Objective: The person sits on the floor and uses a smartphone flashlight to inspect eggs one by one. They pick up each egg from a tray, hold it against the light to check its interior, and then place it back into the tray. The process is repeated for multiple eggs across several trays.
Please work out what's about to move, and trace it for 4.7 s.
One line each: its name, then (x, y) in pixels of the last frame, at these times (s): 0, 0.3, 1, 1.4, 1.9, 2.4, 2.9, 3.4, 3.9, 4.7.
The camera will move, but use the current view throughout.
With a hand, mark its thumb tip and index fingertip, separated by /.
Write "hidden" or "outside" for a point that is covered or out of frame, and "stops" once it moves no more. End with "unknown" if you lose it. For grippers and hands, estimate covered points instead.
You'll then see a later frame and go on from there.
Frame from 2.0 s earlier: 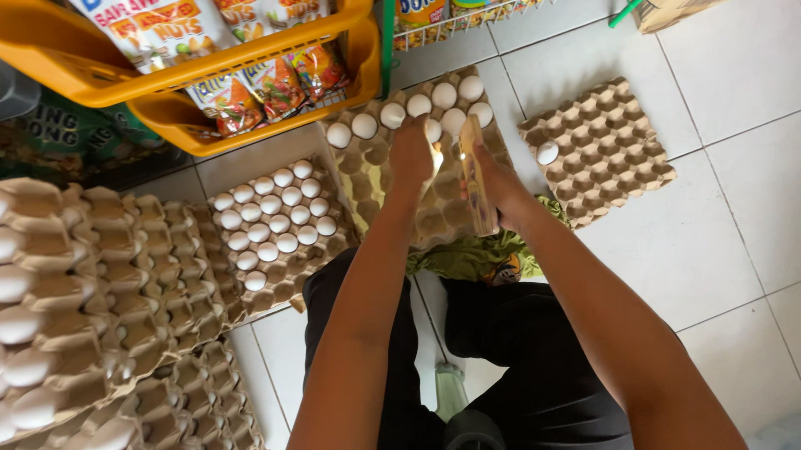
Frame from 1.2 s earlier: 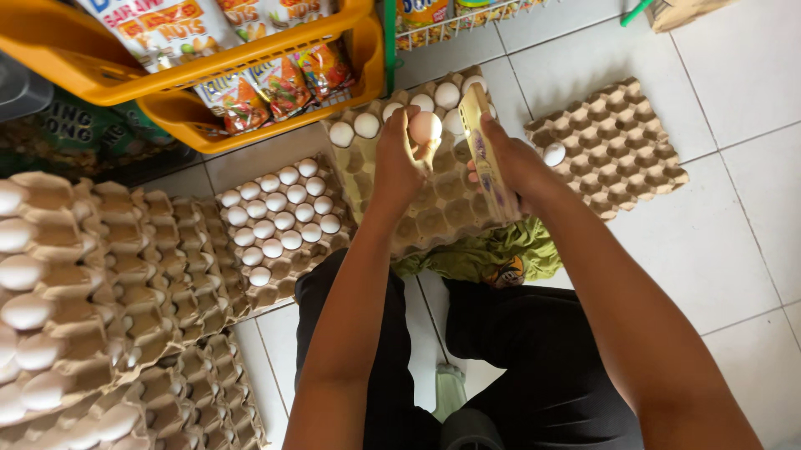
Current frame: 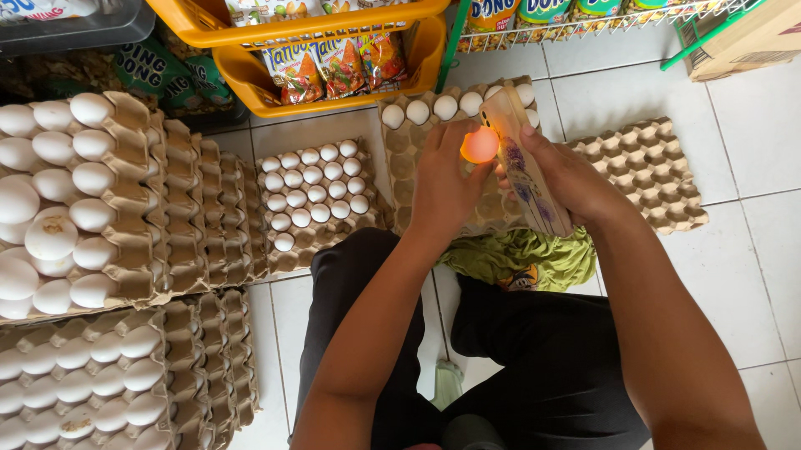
smartphone in floral case: (526, 160) (522, 163) (411, 181) (330, 213) (345, 241) (335, 249) (330, 246) (343, 222) (514, 180) (534, 179)
white egg: (481, 145) (474, 145) (305, 172) (280, 217) (311, 242) (313, 245) (310, 244) (307, 236) stops
left hand: (491, 162)/(476, 124) (485, 162)/(467, 124) (323, 185)/(289, 158) (293, 221)/(267, 205) (318, 247)/(301, 237) (323, 257)/(302, 241) (324, 251)/(295, 250) (280, 223)/(262, 212) (449, 123)/(430, 97) (494, 138)/(501, 121)
right hand: (529, 127)/(500, 155) (524, 126)/(496, 156) (402, 148)/(395, 174) (305, 196)/(322, 211) (321, 229)/(338, 240) (311, 239)/(329, 243) (306, 235)/(323, 245) (321, 198)/(333, 224) (507, 143)/(496, 171) (544, 143)/(521, 175)

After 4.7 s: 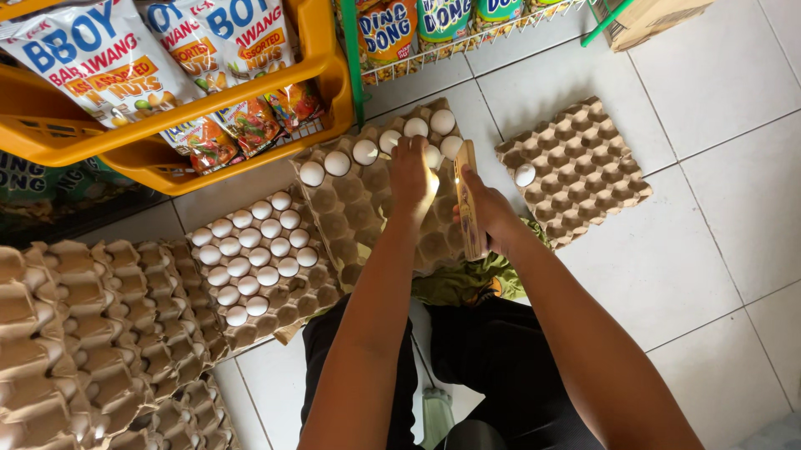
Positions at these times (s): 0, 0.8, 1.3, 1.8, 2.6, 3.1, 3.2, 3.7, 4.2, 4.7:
smartphone in floral case: (469, 202) (478, 186) (480, 186) (479, 185) (477, 184) (460, 182) (443, 187) (315, 266) (295, 293) (307, 293)
white egg: (431, 156) (444, 162) (450, 166) (448, 166) (447, 165) (395, 166) (358, 186) (212, 292) (273, 294) (289, 291)
left hand: (423, 163)/(424, 145) (449, 180)/(438, 147) (457, 184)/(442, 153) (455, 183)/(440, 152) (453, 183)/(443, 148) (410, 178)/(387, 147) (379, 199)/(350, 166) (239, 295)/(201, 274) (282, 295)/(267, 287) (297, 292)/(274, 287)
right hand: (468, 168)/(457, 198) (474, 153)/(460, 180) (475, 153)/(463, 179) (474, 152)/(461, 178) (471, 153)/(461, 178) (457, 147)/(444, 171) (441, 153)/(428, 176) (292, 245)/(307, 255) (274, 276)/(288, 289) (285, 280)/(301, 292)

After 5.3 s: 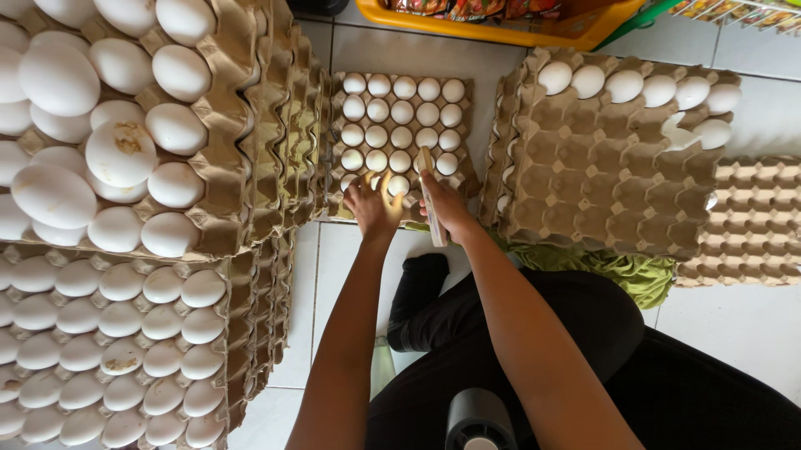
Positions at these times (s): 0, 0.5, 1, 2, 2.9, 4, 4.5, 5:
smartphone in floral case: (432, 198) (499, 195) (723, 218) (739, 213) (783, 210) (754, 195) (623, 194) (451, 192)
white egg: (712, 132) (712, 132) (712, 132) (734, 135) (746, 162) (705, 140) (502, 153) (407, 169)
left hand: (402, 194)/(384, 174) (445, 172)/(430, 142) (733, 152)/(718, 117) (730, 154)/(752, 108) (754, 189)/(774, 139) (725, 167)/(738, 111) (523, 182)/(504, 132) (416, 182)/(398, 154)
right hand: (425, 173)/(422, 193) (498, 162)/(478, 183) (768, 181)/(703, 195) outside/(719, 198) outside/(745, 185) outside/(717, 169) (653, 152)/(591, 169) (441, 164)/(436, 183)

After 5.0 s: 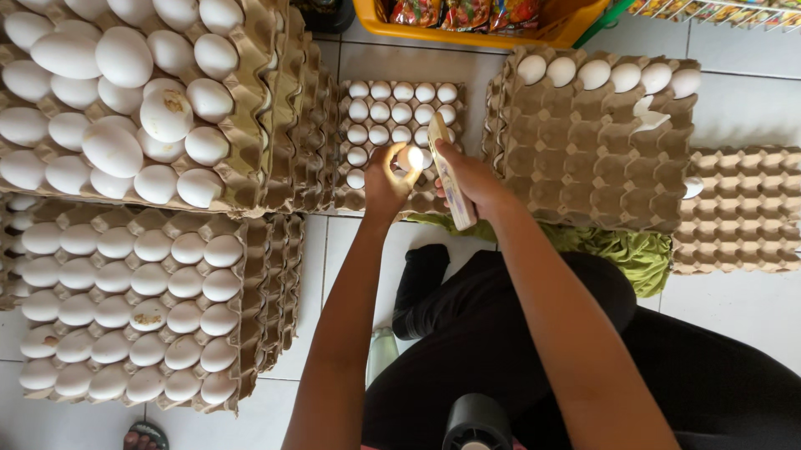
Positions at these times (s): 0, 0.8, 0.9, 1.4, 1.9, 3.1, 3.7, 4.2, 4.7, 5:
smartphone in floral case: (451, 172) (453, 193) (453, 193) (448, 193) (456, 181) (664, 187) (704, 171) (771, 176) outside outside
white egg: (412, 157) (426, 186) (425, 186) (425, 188) hidden (432, 180) stops
white egg: (685, 82) (685, 82) (685, 82) (685, 82) (685, 82) (685, 97) (726, 80) (760, 123) (792, 129) (800, 131)
left hand: (420, 166)/(404, 142) (433, 192)/(421, 179) (434, 191)/(420, 177) (432, 191)/(418, 180) (408, 166)/(391, 152) (667, 103)/(694, 76) (721, 102)/(731, 59) (754, 155)/(757, 98) (773, 164)/(787, 104) (776, 165)/(797, 107)
right hand: (440, 145)/(438, 168) (444, 170)/(441, 189) (443, 171)/(441, 191) (439, 172)/(438, 191) (449, 153)/(440, 177) (699, 156)/(648, 176) (741, 138)/(676, 160) outside/(728, 158) outside/(760, 157) outside/(765, 156)

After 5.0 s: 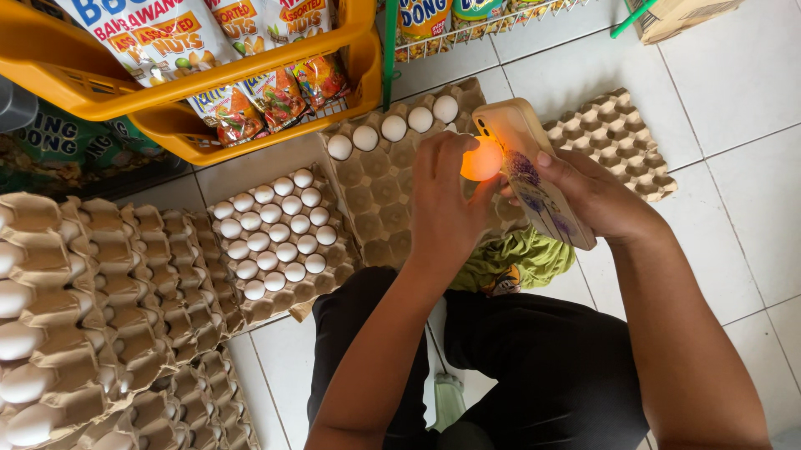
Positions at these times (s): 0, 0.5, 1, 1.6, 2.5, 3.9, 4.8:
smartphone in floral case: (533, 172) (538, 177) (511, 174) (343, 249) (355, 264) (473, 173) (491, 153)
white egg: (482, 159) (487, 161) (406, 137) (271, 245) (338, 257) hidden (334, 253)
left hand: (499, 179)/(472, 141) (503, 184)/(478, 145) (430, 151)/(384, 114) (288, 252)/(258, 232) (346, 261)/(328, 255) (432, 126)/(420, 98) (444, 111)/(442, 94)
right hand: (538, 156)/(513, 160) (541, 159)/(515, 164) (507, 146)/(488, 165) (320, 231)/(332, 240) (334, 247)/(348, 258) (468, 137)/(459, 161) (494, 119)/(478, 148)

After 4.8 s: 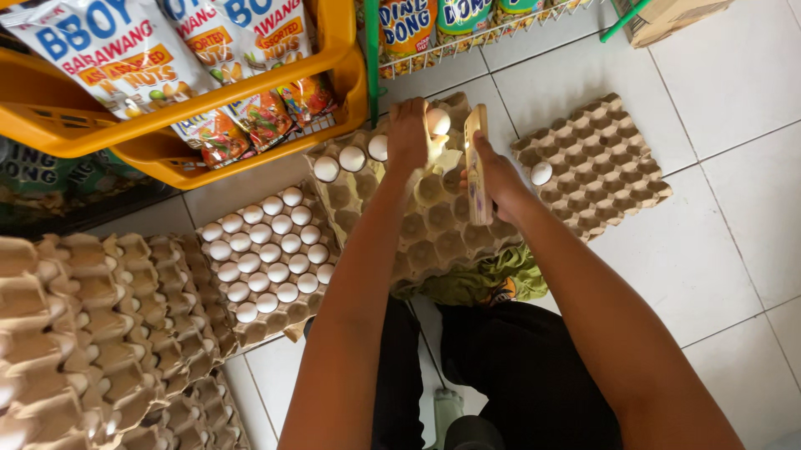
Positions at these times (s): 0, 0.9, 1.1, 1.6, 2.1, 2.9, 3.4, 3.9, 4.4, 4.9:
smartphone in floral case: (478, 166) (467, 182) (464, 182) (466, 184) (464, 188) (360, 261) (342, 288) (344, 287) (338, 281) (394, 200)
white egg: (437, 121) (414, 168) (412, 170) (415, 171) (410, 175) (254, 279) (326, 293) (331, 287) (323, 298) hidden
left hand: (430, 124)/(426, 108) (436, 184)/(401, 150) (432, 187)/(400, 150) (430, 189)/(404, 153) (429, 190)/(402, 150) (292, 272)/(258, 251) (344, 294)/(328, 282) (350, 286)/(331, 283) (314, 293)/(297, 291) (315, 215)/(275, 193)
right hand: (479, 133)/(465, 161) (458, 152)/(442, 183) (457, 152)/(441, 177) (457, 154)/(442, 178) (452, 151)/(440, 179) (336, 246)/(346, 251) (316, 281)/(337, 282) (320, 277)/(339, 287) (314, 267)/(329, 275) (373, 170)/(381, 208)

